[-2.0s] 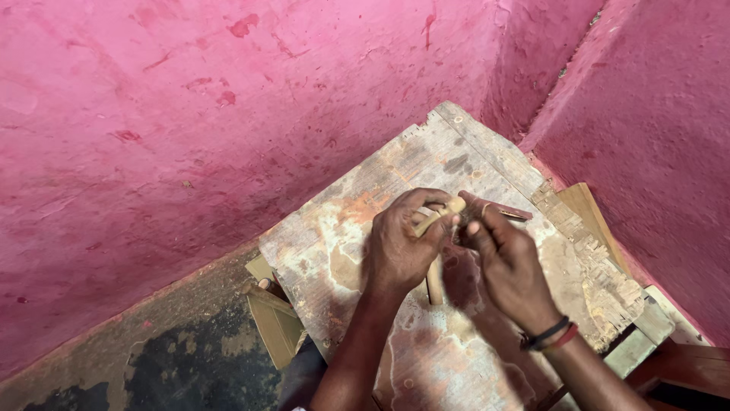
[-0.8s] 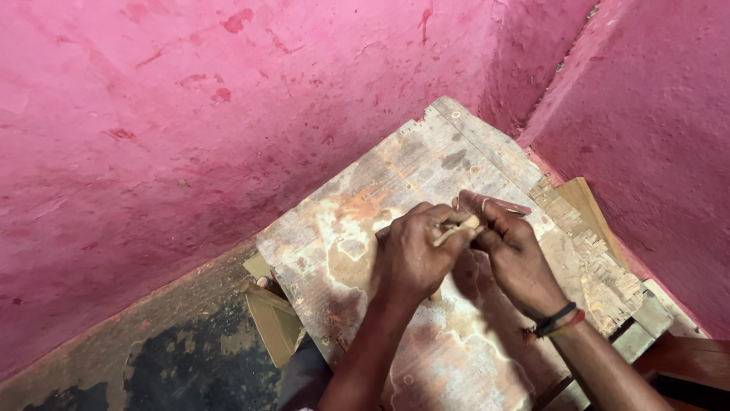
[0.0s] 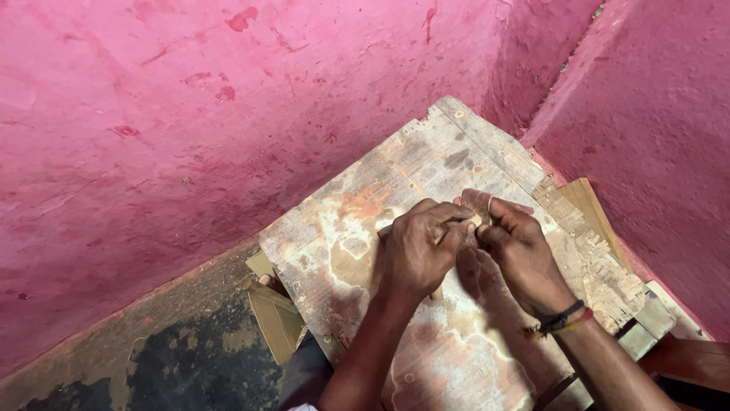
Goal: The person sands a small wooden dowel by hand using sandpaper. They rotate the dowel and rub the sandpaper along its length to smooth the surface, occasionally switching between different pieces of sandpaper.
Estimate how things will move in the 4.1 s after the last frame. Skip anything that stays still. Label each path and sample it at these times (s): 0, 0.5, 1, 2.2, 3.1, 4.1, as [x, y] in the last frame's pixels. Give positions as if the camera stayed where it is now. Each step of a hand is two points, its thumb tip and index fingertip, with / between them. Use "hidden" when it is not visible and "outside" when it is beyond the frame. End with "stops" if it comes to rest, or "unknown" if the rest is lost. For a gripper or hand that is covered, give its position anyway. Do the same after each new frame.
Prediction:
small carved wooden dowel: [455, 226] [440, 218] [439, 213] [448, 222] [448, 225] [441, 218]
left hand: [465, 217]/[468, 209] [452, 224]/[449, 209] [448, 219]/[448, 213] [450, 211]/[454, 209] [453, 220]/[458, 215] [447, 221]/[447, 212]

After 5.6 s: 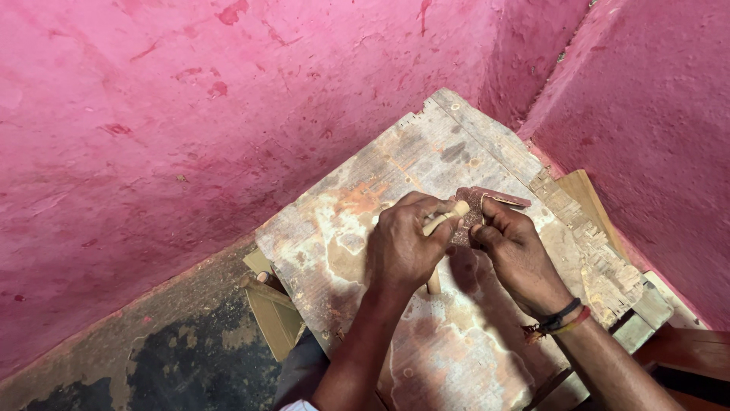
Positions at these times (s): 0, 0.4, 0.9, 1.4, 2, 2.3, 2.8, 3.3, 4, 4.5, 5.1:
small carved wooden dowel: [441, 218] [442, 215] [440, 215] [436, 213] [453, 228] [452, 227] [449, 224] [448, 222] [445, 225] [453, 226] [446, 215]
left hand: [453, 223]/[450, 211] [452, 218]/[451, 216] [451, 207]/[451, 211] [455, 219]/[444, 208] [471, 218]/[465, 217] [462, 226]/[460, 219] [458, 231]/[456, 221] [461, 222]/[456, 216] [458, 228]/[456, 209] [465, 224]/[462, 212] [454, 214]/[452, 209]
right hand: [476, 231]/[456, 221] [485, 232]/[468, 204] [485, 237]/[464, 216] [479, 235]/[461, 211] [481, 228]/[458, 213] [482, 228]/[464, 221] [476, 226]/[459, 216] [482, 226]/[462, 211] [483, 229]/[465, 215] [483, 229]/[465, 216] [489, 230]/[470, 208]

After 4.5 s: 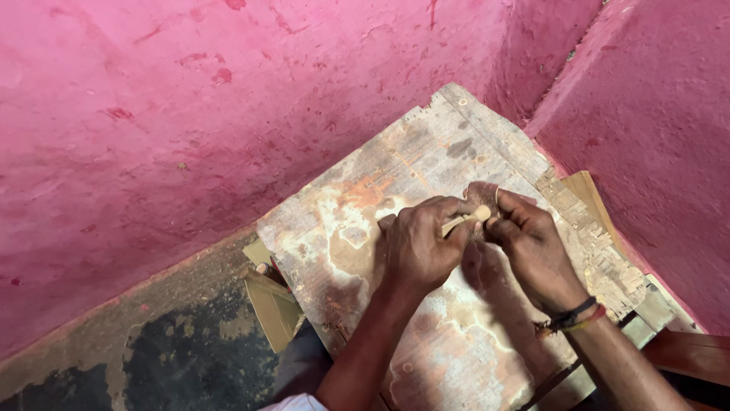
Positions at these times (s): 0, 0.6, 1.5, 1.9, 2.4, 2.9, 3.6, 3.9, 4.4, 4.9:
small carved wooden dowel: [461, 220] [453, 209] [452, 210] [460, 216] [461, 217] [461, 214] [457, 216] [450, 206] [452, 207] [458, 217]
left hand: [473, 219]/[470, 206] [462, 208]/[460, 203] [461, 206]/[465, 200] [469, 212]/[474, 205] [472, 215]/[472, 203] [472, 208]/[471, 199] [468, 222]/[469, 208] [463, 205]/[459, 198] [459, 201]/[461, 201] [479, 217]/[475, 200]
right hand: [491, 224]/[473, 210] [497, 226]/[478, 202] [494, 224]/[477, 194] [493, 224]/[478, 194] [488, 217]/[470, 210] [492, 220]/[474, 192] [486, 213]/[471, 208] [491, 218]/[475, 197] [490, 221]/[475, 188] [488, 217]/[472, 185]

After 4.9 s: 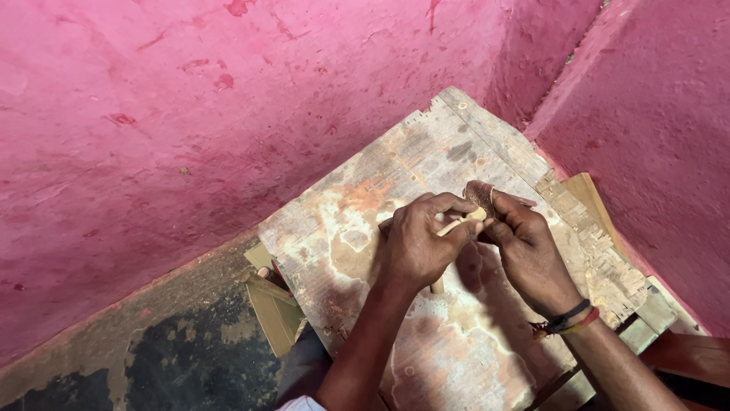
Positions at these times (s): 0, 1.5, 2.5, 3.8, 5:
small carved wooden dowel: [459, 223] [463, 223] [449, 208] [457, 215] [451, 209]
left hand: [479, 223]/[475, 206] [484, 224]/[479, 206] [459, 213]/[459, 211] [465, 213]/[472, 209] [456, 216]/[456, 211]
right hand: [489, 222]/[473, 191] [493, 220]/[472, 210] [490, 229]/[473, 193] [493, 227]/[476, 201] [494, 226]/[477, 202]

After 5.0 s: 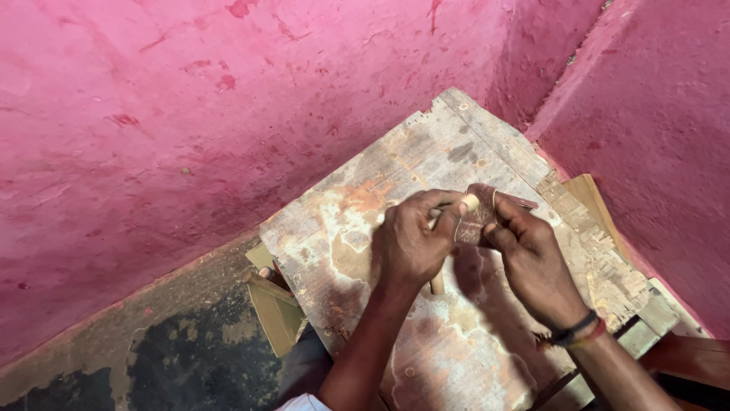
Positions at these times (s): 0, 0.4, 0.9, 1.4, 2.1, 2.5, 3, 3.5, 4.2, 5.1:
small carved wooden dowel: [449, 210] [456, 224] [447, 204] [454, 215] [442, 206] [457, 219] [454, 221] [451, 214] stops
folded reddish-brown sandpaper: [480, 210] [479, 207] [515, 206] [504, 207] [488, 205] [488, 202] [481, 202] [481, 202] stops
left hand: [455, 217]/[455, 212] [473, 210]/[477, 206] [468, 205]/[469, 187] [475, 226]/[475, 203] [457, 203]/[458, 199] [473, 215]/[467, 210] [465, 215]/[465, 215] [465, 215]/[456, 215] [472, 220]/[463, 210] [469, 215]/[466, 198]
right hand: [493, 227]/[476, 203] [488, 228]/[471, 196] [534, 204]/[505, 192] [514, 205]/[500, 204] [489, 224]/[476, 189] [491, 219]/[475, 187] [488, 221]/[472, 191] [485, 219]/[468, 188] [481, 220]/[469, 187] [480, 225]/[474, 194]

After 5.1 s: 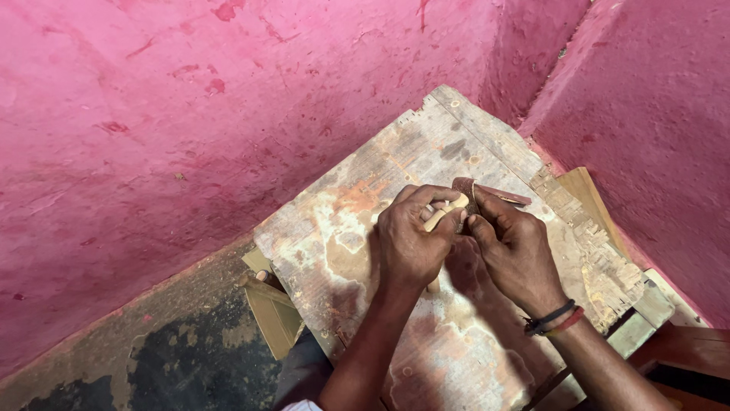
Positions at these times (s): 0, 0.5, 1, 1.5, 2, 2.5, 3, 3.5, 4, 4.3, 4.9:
folded reddish-brown sandpaper: [469, 195] [468, 191] [467, 198] [476, 193] [506, 200] [483, 200] [475, 196] [474, 193] [468, 197] stops
left hand: [461, 213]/[458, 195] [462, 206]/[459, 194] [452, 202]/[454, 207] [451, 206]/[454, 209] [458, 231]/[464, 206] [450, 212]/[438, 201] [477, 209]/[473, 191] [470, 210]/[469, 201] [459, 210]/[456, 207] [456, 210]/[452, 207] [461, 215]/[461, 213]
right hand: [473, 222]/[466, 191] [478, 218]/[464, 183] [481, 219]/[475, 187] [492, 211]/[483, 185] [522, 193]/[502, 192] [494, 212]/[493, 189] [480, 219]/[471, 183] [484, 219]/[474, 184] [478, 227]/[465, 194] [487, 231]/[465, 195] [484, 231]/[466, 197]

